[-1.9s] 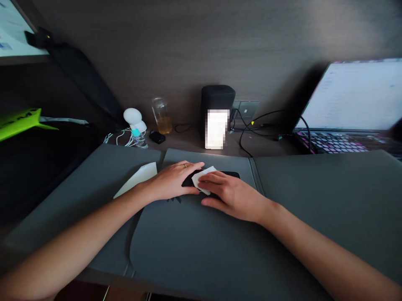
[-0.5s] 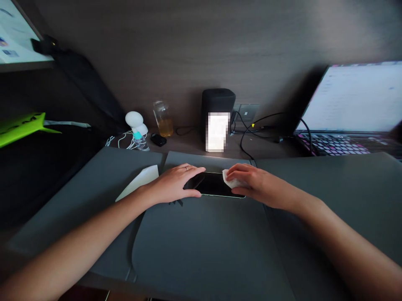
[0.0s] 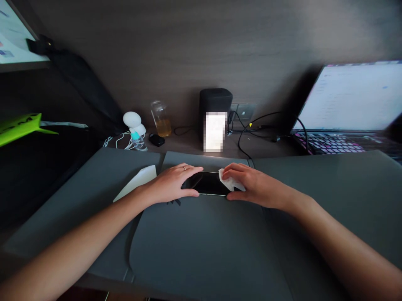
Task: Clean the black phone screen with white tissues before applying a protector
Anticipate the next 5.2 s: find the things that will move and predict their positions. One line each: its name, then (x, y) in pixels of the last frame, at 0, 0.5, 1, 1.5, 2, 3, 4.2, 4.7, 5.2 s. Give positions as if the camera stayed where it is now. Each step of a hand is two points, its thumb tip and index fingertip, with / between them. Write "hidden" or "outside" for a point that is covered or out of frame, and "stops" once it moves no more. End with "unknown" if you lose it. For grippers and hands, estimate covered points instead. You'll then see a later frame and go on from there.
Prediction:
white tissue: (229, 181) (229, 182) (228, 181) (229, 181) (229, 182) (219, 180) (222, 185) (219, 198) (226, 185)
right hand: (229, 197)/(224, 184) (229, 195)/(225, 185) (229, 195)/(224, 184) (229, 194)/(223, 184) (230, 193)/(222, 183) (221, 184)/(210, 184) (225, 187)/(221, 191) (224, 195)/(217, 198) (228, 177)/(221, 180)

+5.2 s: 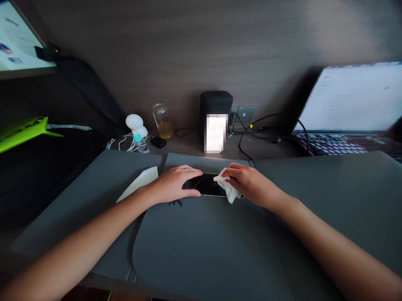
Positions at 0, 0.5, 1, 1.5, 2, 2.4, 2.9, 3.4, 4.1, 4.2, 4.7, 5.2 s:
white tissue: (227, 186) (226, 187) (218, 187) (226, 184) (225, 187) (223, 187) (220, 184) (226, 181) (228, 182) stops
right hand: (228, 178)/(221, 182) (226, 176)/(225, 178) (223, 186)/(225, 188) (227, 176)/(232, 181) (228, 187)/(224, 186) (223, 183)/(230, 189) (220, 181)/(224, 186) (228, 177)/(228, 180) (228, 179)/(225, 179) (228, 179)/(226, 179) (229, 179)/(227, 180) (227, 180)/(223, 182)

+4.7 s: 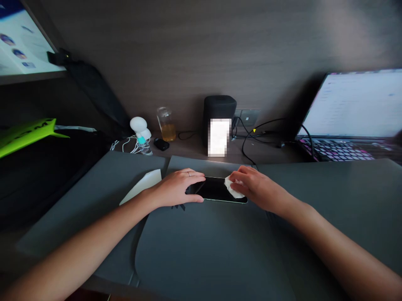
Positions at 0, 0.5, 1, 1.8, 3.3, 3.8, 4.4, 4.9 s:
white tissue: (233, 188) (231, 188) (231, 187) (229, 190) (206, 188) (205, 193) (201, 192) (227, 186)
right hand: (232, 182)/(230, 184) (230, 184)/(227, 185) (231, 183)/(226, 184) (229, 188)/(225, 190) (212, 213)/(203, 185) (210, 217)/(200, 190) (203, 220)/(196, 192) (229, 199)/(222, 183)

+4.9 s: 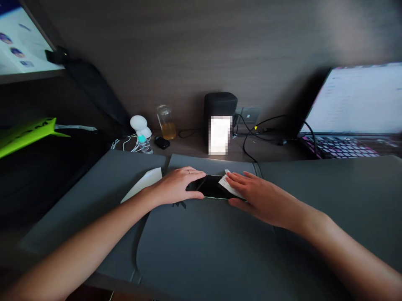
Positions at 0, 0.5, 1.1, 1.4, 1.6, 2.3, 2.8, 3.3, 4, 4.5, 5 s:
white tissue: (227, 184) (220, 182) (201, 188) (209, 190) (214, 184) (212, 185) (216, 187) (208, 185) (206, 184) (206, 186) (217, 178)
right hand: (230, 197)/(223, 181) (223, 195)/(221, 180) (207, 197)/(195, 188) (219, 199)/(204, 192) (224, 194)/(208, 183) (212, 227)/(209, 183) (206, 227)/(214, 184) (206, 223)/(208, 182) (200, 221)/(203, 183) (210, 196)/(206, 193) (224, 185)/(221, 188)

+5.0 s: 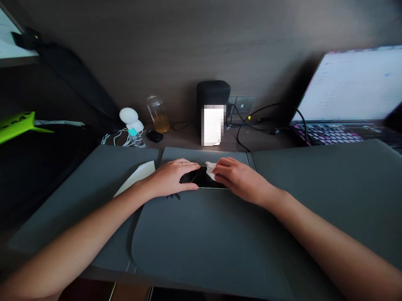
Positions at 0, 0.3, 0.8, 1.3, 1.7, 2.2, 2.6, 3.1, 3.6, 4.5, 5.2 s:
white tissue: (211, 170) (218, 176) (213, 175) (225, 168) (222, 170) (219, 170) (216, 166) (216, 167) (217, 166) (209, 175) (225, 168)
right hand: (218, 176)/(216, 179) (222, 178)/(224, 184) (218, 179)/(217, 183) (222, 173)/(220, 176) (220, 174)/(219, 178) (217, 174)/(217, 178) (215, 171)/(215, 174) (218, 173)/(213, 173) (223, 172)/(216, 173) (215, 178)/(210, 180) (223, 172)/(219, 174)

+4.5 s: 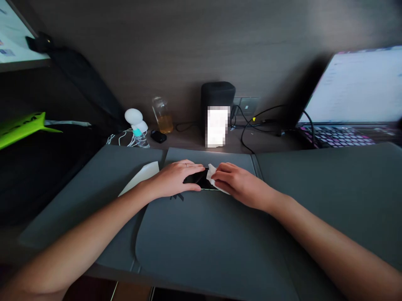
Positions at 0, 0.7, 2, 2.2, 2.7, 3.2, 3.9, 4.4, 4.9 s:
white tissue: (214, 176) (230, 169) (253, 170) stops
clear screen protector: (206, 180) (206, 180) (206, 180) (206, 180) (206, 180) (206, 180) (203, 175) (214, 160) (193, 148)
left hand: (201, 188)/(207, 169) (200, 188)/(208, 171) (203, 197)/(201, 157) (193, 172)/(197, 147) (197, 178)/(202, 151) (198, 178)/(202, 153) (191, 173)/(201, 152) (208, 189)/(205, 151) (191, 161)/(185, 146)
right hand: (219, 180)/(214, 182) (228, 174)/(224, 175) (200, 191)/(201, 170) (190, 195)/(195, 169) (187, 195)/(193, 165) (187, 194)/(193, 166) (188, 191)/(192, 163) (235, 140)/(225, 128) (243, 154)/(245, 148)

